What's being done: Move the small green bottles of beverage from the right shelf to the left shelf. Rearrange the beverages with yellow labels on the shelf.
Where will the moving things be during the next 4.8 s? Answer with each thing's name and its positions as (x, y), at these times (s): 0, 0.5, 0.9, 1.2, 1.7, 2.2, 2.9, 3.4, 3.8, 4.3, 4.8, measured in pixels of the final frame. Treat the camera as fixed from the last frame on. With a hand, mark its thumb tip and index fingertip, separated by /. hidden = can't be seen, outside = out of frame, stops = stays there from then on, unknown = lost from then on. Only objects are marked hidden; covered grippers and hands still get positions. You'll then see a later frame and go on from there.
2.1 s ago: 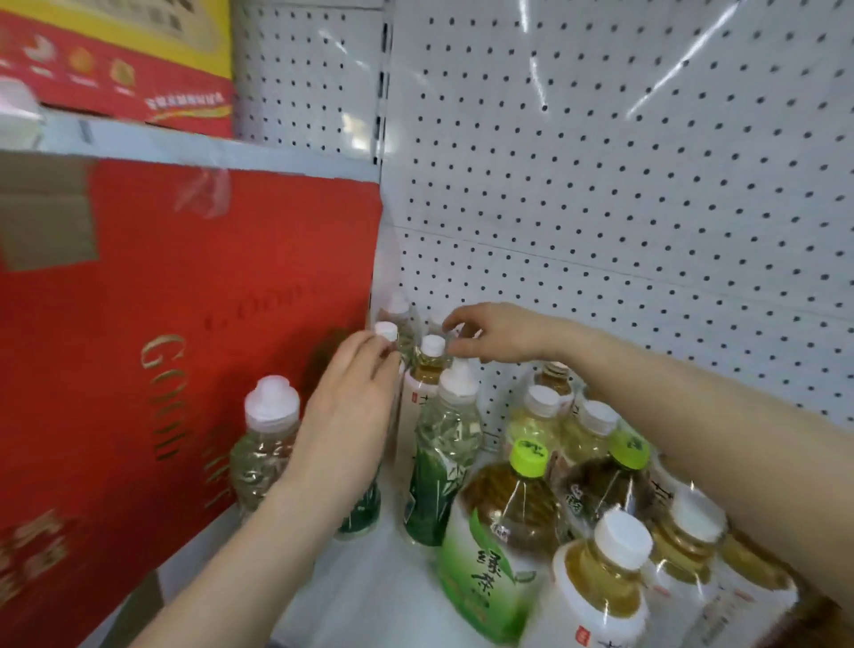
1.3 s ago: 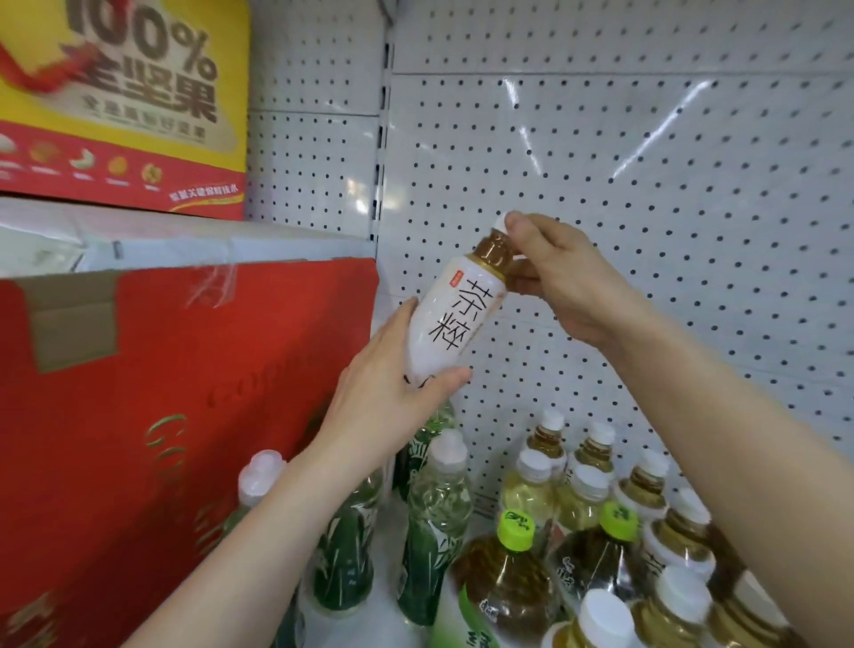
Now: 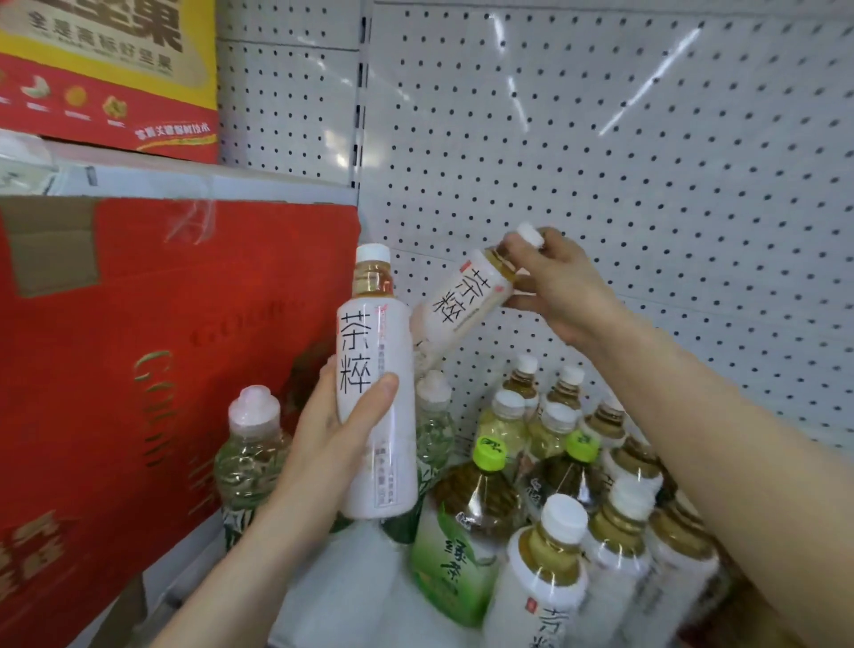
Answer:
white-label tea bottle: (375, 387) (426, 451) (473, 551) (507, 590) outside (616, 636) (622, 626) stops
white-label tea bottle: (467, 297) (692, 438) outside (683, 614) (699, 628) stops
white-label tea bottle: (614, 561) (614, 561) (614, 561) (614, 561) (614, 561) (614, 561) (614, 561) (614, 561) (614, 561) (614, 561) (604, 531)
large green tea bottle: (464, 534) (464, 534) (464, 534) (464, 534) (464, 534) (464, 534) (434, 553) (353, 541) stops
large green tea bottle: (563, 478) (563, 478) (563, 478) (563, 478) (563, 478) (563, 478) (563, 478) (514, 527) (441, 561) (453, 541) (453, 541)
left hand: (395, 388)/(388, 355) (420, 483)/(449, 442) outside/(481, 539) outside/(511, 579) outside (537, 584)/(533, 514) (465, 477)/(454, 434) (387, 467)/(373, 429) (379, 468)/(364, 419) (599, 599)/(599, 490) (569, 540)/(567, 481)
right hand: (504, 239)/(505, 246) (853, 317)/(770, 335) (781, 599)/(763, 589) (728, 564)/(730, 550) outside/(704, 623) (650, 606)/(660, 567) (647, 472)/(639, 458) (532, 449)/(546, 439) (438, 454)/(461, 444) (637, 478)/(632, 460) (607, 524)/(614, 508)

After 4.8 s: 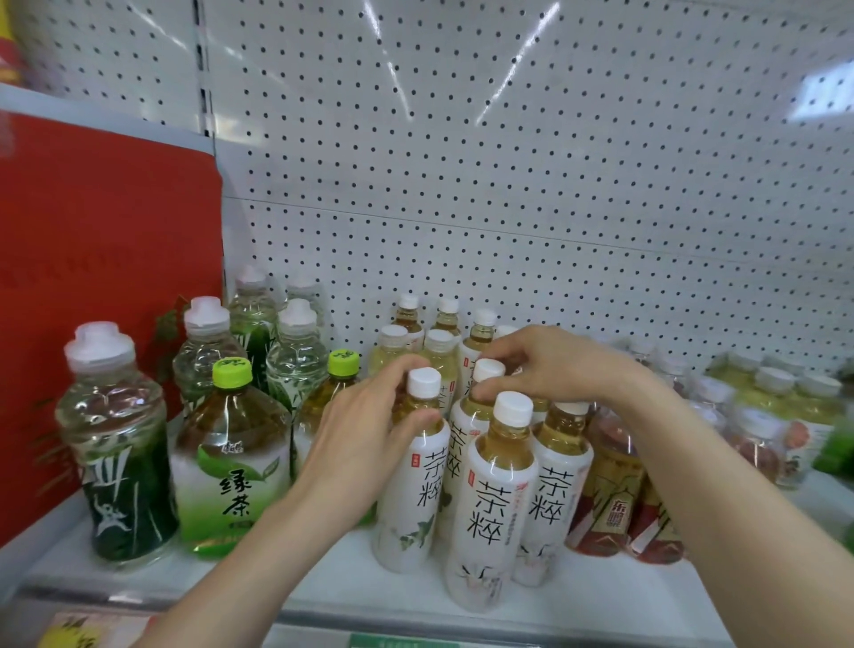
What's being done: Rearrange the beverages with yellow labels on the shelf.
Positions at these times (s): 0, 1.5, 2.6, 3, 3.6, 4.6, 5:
yellow tea bottle with grapefruit label: (439, 354) (435, 355) (310, 252) (341, 251) (537, 485) outside outside
yellow tea bottle with grapefruit label: (390, 350) (390, 350) (390, 337) (450, 225) (747, 579) outside (831, 460)
left hand: (437, 414)/(431, 366) (391, 328)/(395, 289) (326, 254)/(319, 243) (347, 246)/(356, 242) (579, 508)/(541, 430) outside outside
right hand: (467, 395)/(475, 386) (427, 324)/(427, 310) (391, 300)/(401, 298) (496, 136)/(474, 160) (786, 372)/(724, 391) (849, 437)/(842, 416) (823, 404)/(801, 390)

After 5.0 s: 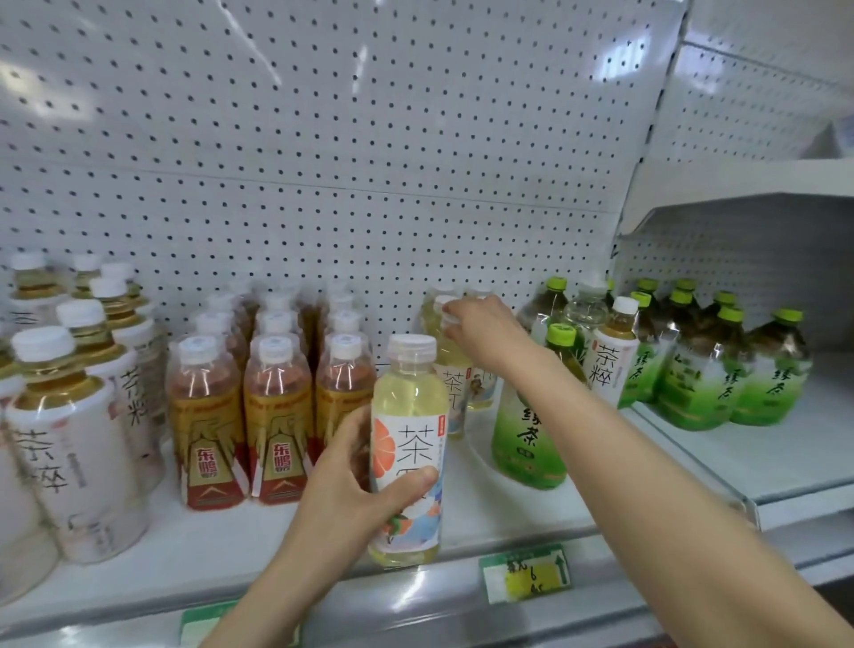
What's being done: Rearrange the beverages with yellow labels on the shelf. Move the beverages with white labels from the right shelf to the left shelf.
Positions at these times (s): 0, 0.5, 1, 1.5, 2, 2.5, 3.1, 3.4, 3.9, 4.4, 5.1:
white-label tea bottle: (611, 355) (611, 355) (611, 355) (611, 355) (611, 355) (611, 355) (611, 355) (612, 367) (548, 404) (191, 452) outside
large green tea bottle: (539, 414) (554, 421) (690, 414) (664, 378) (669, 377) (669, 377) (669, 377) (669, 377) (669, 377) hidden hidden
yellow tea bottle with grapefruit label: (408, 452) (478, 432) (542, 407) (552, 389) (539, 373) (528, 366) (541, 364) (541, 364) (541, 364) hidden hidden
yellow tea bottle with grapefruit label: (450, 371) (475, 360) (475, 360) (475, 360) (454, 374) (462, 374) (455, 374) (462, 373) (461, 374) (461, 374) hidden
left hand: (435, 488)/(401, 413) (488, 465)/(452, 411) (541, 439)/(506, 389) (547, 416)/(517, 368) (455, 399)/(427, 357) (466, 403)/(452, 342) (462, 403)/(450, 370) (469, 409)/(452, 368) (441, 457)/(434, 422) outside outside
right hand: (452, 321)/(449, 312) (526, 371)/(551, 330) (674, 365)/(721, 323) (665, 341)/(695, 306) (496, 356)/(512, 323) (488, 357)/(508, 321) (568, 326)/(585, 295) (601, 324)/(617, 319) (536, 333)/(533, 335) (202, 331)/(208, 346) outside

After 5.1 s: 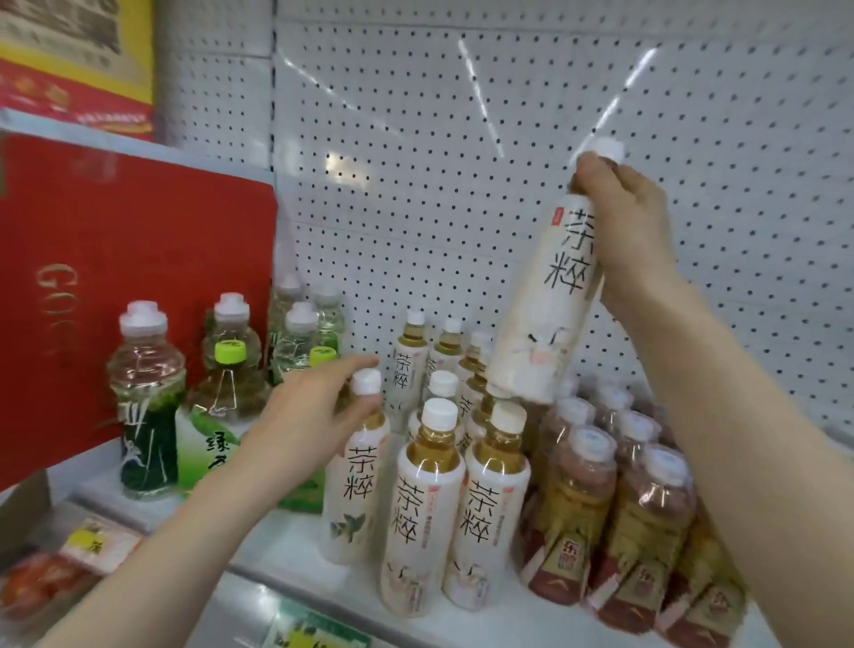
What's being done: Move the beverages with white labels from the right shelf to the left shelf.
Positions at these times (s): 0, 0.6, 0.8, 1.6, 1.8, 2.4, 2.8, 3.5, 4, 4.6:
white-label tea bottle with leaf print: (355, 470) (354, 453) (353, 453) (383, 403) (377, 399) (391, 411) (391, 411) (383, 408) (363, 408) (363, 357)
white-label tea bottle: (554, 278) (389, 330) (392, 354) (408, 380) (408, 380) (423, 350) (390, 354) hidden hidden hidden
white-label tea bottle: (435, 401) (435, 401) (435, 401) (435, 401) (435, 401) (435, 401) (435, 401) (435, 401) (435, 401) (395, 445)
white-label tea bottle: hidden (446, 350) (446, 350) (476, 376) (451, 370) (444, 396) (444, 396) (428, 397) (417, 365) (417, 365)
white-label tea bottle: hidden (438, 348) (438, 348) (438, 348) (446, 346) (465, 340) (427, 352) (425, 348) (425, 348) hidden
left hand: (381, 396)/(384, 356) (375, 401)/(381, 373) (371, 399)/(375, 378) (400, 349)/(405, 328) (390, 352)/(397, 332) (424, 336)/(439, 326) (401, 329)/(415, 320) (398, 365)/(411, 344) (396, 357)/(404, 340) (429, 394)/(435, 372)
right hand: (581, 157)/(575, 189) (401, 301)/(411, 301) (398, 342)/(405, 331) (468, 364)/(473, 349) (450, 364)/(452, 350) (466, 347)/(470, 338) (425, 342)/(432, 331) (430, 366)/(443, 349) (471, 363)/(475, 362) (475, 377)/(486, 393)

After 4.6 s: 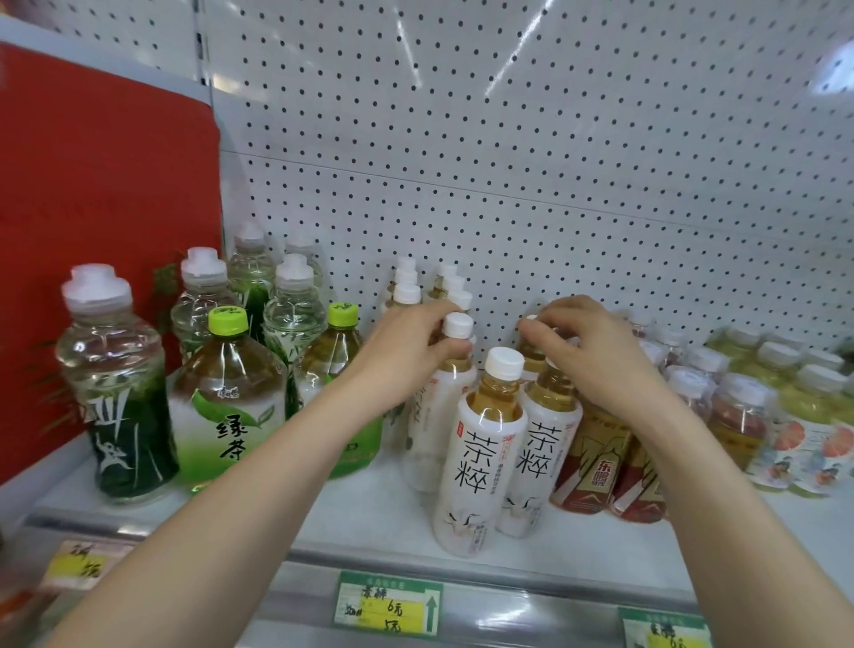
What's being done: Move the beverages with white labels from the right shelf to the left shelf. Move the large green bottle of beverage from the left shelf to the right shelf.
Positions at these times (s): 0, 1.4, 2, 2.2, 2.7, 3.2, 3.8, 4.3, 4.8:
white-label tea bottle: (479, 454) (479, 454) (479, 454) (479, 454) (479, 450) (390, 428) stops
white-label tea bottle: (539, 448) (539, 448) (539, 448) (539, 448) (539, 448) (539, 448) (487, 438) (459, 434) (467, 439)
white-label tea bottle: (439, 401) (410, 396) (408, 394) (407, 393) (403, 391) hidden hidden hidden hidden
white-label tea bottle: (531, 358) (461, 385) (457, 387) (455, 389) (401, 471) (401, 471) (401, 471) hidden hidden
large green tea bottle: (339, 387) (344, 434) (342, 442) (342, 442) (343, 431) (301, 444) (311, 495) (344, 545) (359, 518)
left hand: (470, 345)/(467, 321) (361, 354)/(368, 315) (433, 324)/(425, 302) (428, 324)/(429, 299) (378, 359)/(362, 358) (283, 341)/(308, 346) (297, 384)/(319, 394) (329, 433)/(349, 436) (325, 396)/(350, 404)
right hand: (520, 322)/(524, 337) (468, 332)/(469, 310) (468, 328)/(463, 308) (465, 331)/(459, 302) (480, 371)/(496, 368) (384, 349)/(406, 360) (477, 369)/(501, 375) (456, 369)/(480, 370) (321, 607)/(365, 446)

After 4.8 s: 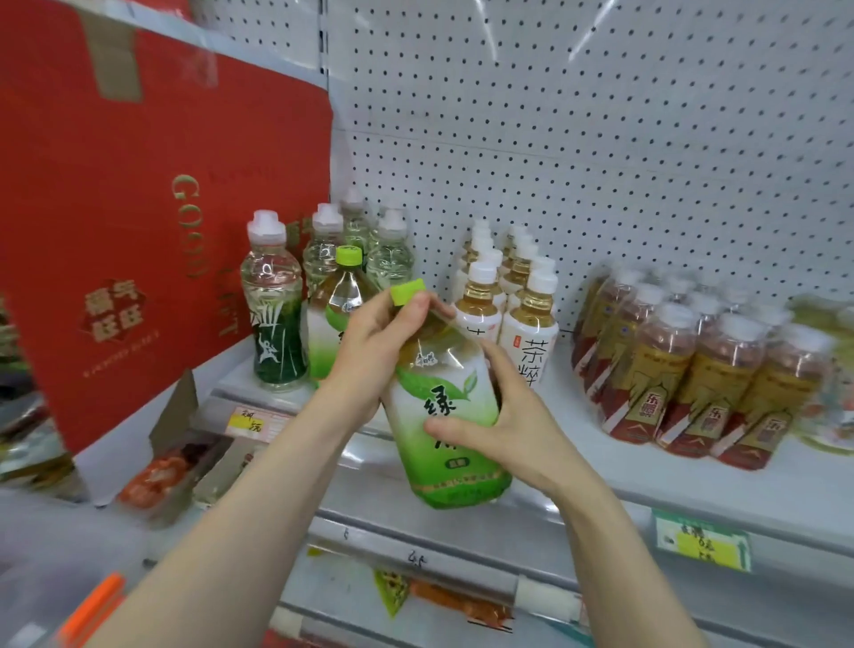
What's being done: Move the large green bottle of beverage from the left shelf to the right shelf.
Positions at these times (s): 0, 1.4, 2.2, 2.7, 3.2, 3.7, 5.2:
large green tea bottle: (342, 310) (546, 386) outside outside outside outside outside
large green tea bottle: (443, 398) (727, 495) outside outside outside outside outside
left hand: (429, 296)/(444, 306) (567, 379)/(547, 328) outside outside outside outside outside
right hand: (424, 427)/(452, 340) (724, 504)/(770, 478) outside outside outside outside outside

